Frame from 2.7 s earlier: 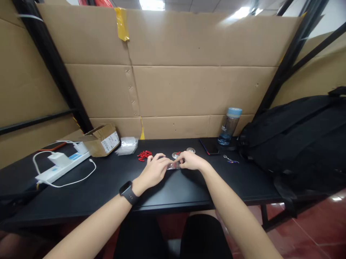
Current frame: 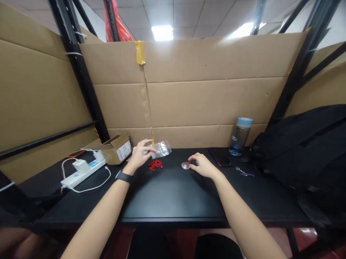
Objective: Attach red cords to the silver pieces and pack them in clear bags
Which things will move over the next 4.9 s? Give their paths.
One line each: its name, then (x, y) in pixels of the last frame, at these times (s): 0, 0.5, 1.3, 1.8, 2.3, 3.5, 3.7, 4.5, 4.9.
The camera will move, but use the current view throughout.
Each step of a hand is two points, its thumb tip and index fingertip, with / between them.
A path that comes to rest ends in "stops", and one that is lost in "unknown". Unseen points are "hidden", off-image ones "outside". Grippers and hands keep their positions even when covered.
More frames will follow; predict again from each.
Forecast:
small clear plastic bag: (161, 150) (176, 159) stops
silver disc: hidden hidden hidden (199, 162) (192, 156) (180, 158) stops
short red cord piece: hidden hidden hidden (167, 160) (177, 160) (178, 159) hidden hidden hidden
left hand: (152, 152)/(156, 152) (167, 159)/(175, 158) (162, 169)/(164, 167) (166, 162)/(167, 163) (179, 162)/(179, 160) (178, 159)/(179, 161) stops
right hand: (190, 166)/(188, 162) (199, 164)/(195, 159) (191, 166)/(187, 164) (199, 164)/(197, 160) (192, 161)/(191, 153) (181, 164)/(180, 154) (180, 165)/(180, 155) (180, 166)/(182, 157) (180, 167)/(180, 160)

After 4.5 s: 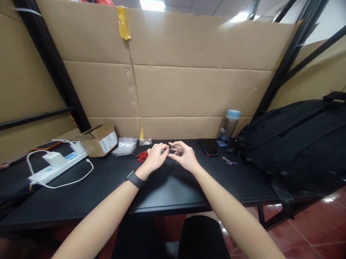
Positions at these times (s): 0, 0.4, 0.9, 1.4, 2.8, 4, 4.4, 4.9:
small clear plastic bag: (165, 150) (165, 150) (165, 150) (165, 150) hidden (174, 155) stops
silver disc with red tip: (175, 156) (175, 156) (175, 156) (175, 156) (171, 149) (186, 155) (185, 157) (182, 158)
silver disc: (170, 148) (169, 150) (169, 152) (169, 158) (168, 149) (185, 155) (184, 157) (181, 158)
short red cord piece: hidden hidden (168, 153) (171, 155) (166, 146) (185, 154) (184, 156) (181, 158)
left hand: (168, 150)/(169, 153) (168, 152)/(169, 154) (168, 148)/(170, 150) (171, 158)/(171, 159) (167, 147)/(168, 148) (178, 173)/(182, 166) (177, 177)/(182, 168) (177, 176)/(182, 168)
right hand: (169, 156)/(171, 147) (169, 156)/(170, 150) (172, 153)/(172, 155) (173, 152)/(173, 154) (172, 148)/(173, 150) (185, 162)/(181, 155) (183, 166)/(183, 160) (184, 165)/(182, 159)

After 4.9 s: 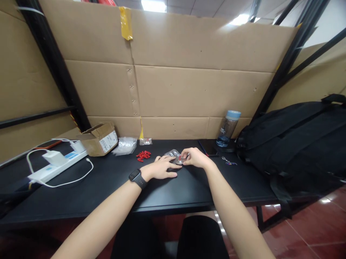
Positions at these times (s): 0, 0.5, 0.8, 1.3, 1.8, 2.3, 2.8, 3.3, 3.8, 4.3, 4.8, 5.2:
small clear plastic bag: (173, 156) (172, 155) (173, 156) (175, 157) (175, 155) (174, 155) (176, 158) (175, 155) (174, 158) (166, 149) (157, 140) (159, 140)
left hand: (177, 176)/(182, 168) (176, 176)/(181, 167) (175, 176)/(180, 168) (167, 166)/(174, 163) (170, 155)/(170, 157) (168, 155)/(169, 149) (173, 156)/(172, 159) (171, 157)/(171, 157) (170, 157)/(168, 160) (150, 142)/(150, 144) (125, 154)/(127, 146) (128, 137)/(131, 136)
right hand: (184, 165)/(182, 159) (179, 161)/(178, 158) (176, 157)/(180, 153) (177, 157)/(177, 154) (180, 157)/(181, 157) (181, 157)/(179, 148) (183, 159)/(177, 157) (180, 155)/(176, 156) (178, 159)/(176, 153) (171, 153)/(168, 149) (163, 142)/(160, 139) (181, 144)/(178, 139)

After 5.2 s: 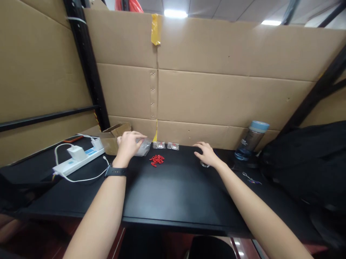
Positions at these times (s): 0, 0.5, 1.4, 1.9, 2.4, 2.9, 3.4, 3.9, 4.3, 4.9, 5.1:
small clear plastic bag: (143, 146) (179, 156) stops
silver disc: hidden (203, 161) (203, 156) (196, 153) (186, 155) (184, 157) (184, 156) (185, 168) (185, 168) (182, 175) (182, 175)
short red cord piece: hidden hidden (161, 158) (167, 151) (182, 156) (183, 156) (183, 155) (184, 159) (185, 163) (180, 172) (180, 172)
left hand: (144, 139)/(146, 139) (160, 150)/(168, 145) (161, 159)/(161, 159) (168, 152)/(168, 154) (182, 156)/(183, 158) (181, 156)/(182, 158) (182, 156)/(182, 158) (187, 160)/(188, 160) (186, 165)/(186, 166) (159, 159)/(160, 159) (160, 162)/(162, 160)
right hand: (195, 152)/(193, 147) (203, 166)/(200, 158) (203, 162)/(201, 155) (195, 160)/(194, 150) (185, 164)/(185, 151) (183, 165)/(186, 153) (187, 157)/(185, 160) (187, 163)/(188, 166) (188, 159)/(187, 162) (203, 164)/(200, 159) (203, 165)/(200, 159)

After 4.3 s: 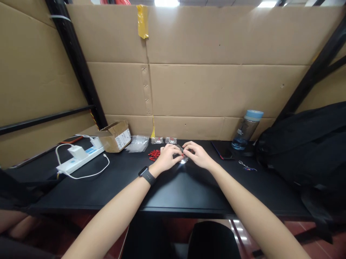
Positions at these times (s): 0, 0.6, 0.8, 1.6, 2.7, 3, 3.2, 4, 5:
silver disc: (183, 160) (179, 167) stops
silver disc: hidden (201, 153) (201, 152) (201, 150) (186, 144) (188, 143) (187, 144) (185, 151) (160, 145)
short red cord piece: (182, 155) (179, 164) stops
short red cord piece: hidden hidden (161, 155) (187, 149) (185, 147) (187, 145) (188, 144) (187, 149) (159, 142)
left hand: (184, 157)/(184, 157) (158, 153)/(158, 153) (159, 156)/(161, 154) (187, 150)/(187, 151) (185, 147)/(186, 148) (187, 146)/(187, 147) (187, 144)/(187, 146) (185, 141)/(188, 140) (161, 143)/(162, 143)
right hand: (185, 151)/(184, 154) (201, 156)/(198, 151) (201, 156)/(198, 151) (199, 153)/(198, 149) (187, 149)/(188, 142) (188, 149)/(190, 142) (190, 144)/(187, 143) (190, 147)/(190, 148) (187, 161)/(183, 155)

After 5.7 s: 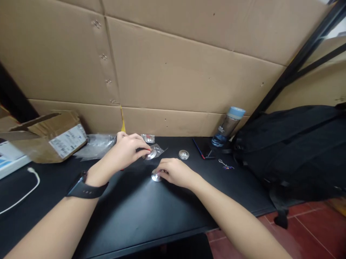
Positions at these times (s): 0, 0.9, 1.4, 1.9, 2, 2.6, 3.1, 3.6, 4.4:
silver disc: (156, 176) (175, 141) (164, 147) (164, 149) (164, 150) (172, 146) (176, 157) (177, 160) (176, 160)
silver disc: (151, 154) (156, 143) (160, 147) (163, 150) (163, 151) (171, 146) (175, 157) (176, 160) (175, 160)
short red cord piece: (157, 173) (178, 141) (168, 148) hidden hidden hidden (176, 154) (178, 158) (177, 157)
short red cord piece: (150, 151) (154, 143) (157, 145) (161, 147) (162, 147) (168, 148) hidden hidden hidden
left hand: (149, 150)/(148, 152) (156, 142)/(155, 142) (162, 146)/(160, 146) (163, 149)/(162, 149) (163, 150)/(162, 150) (152, 156)/(159, 153) (168, 172)/(167, 165) (169, 175)/(171, 164) (163, 174)/(166, 166)
right hand: (158, 173)/(155, 175) (180, 141)/(178, 144) (170, 149)/(169, 150) (168, 151)/(164, 144) (167, 153)/(164, 144) (172, 152)/(172, 142) (175, 164)/(173, 158) (176, 166)/(175, 160) (174, 168)/(174, 161)

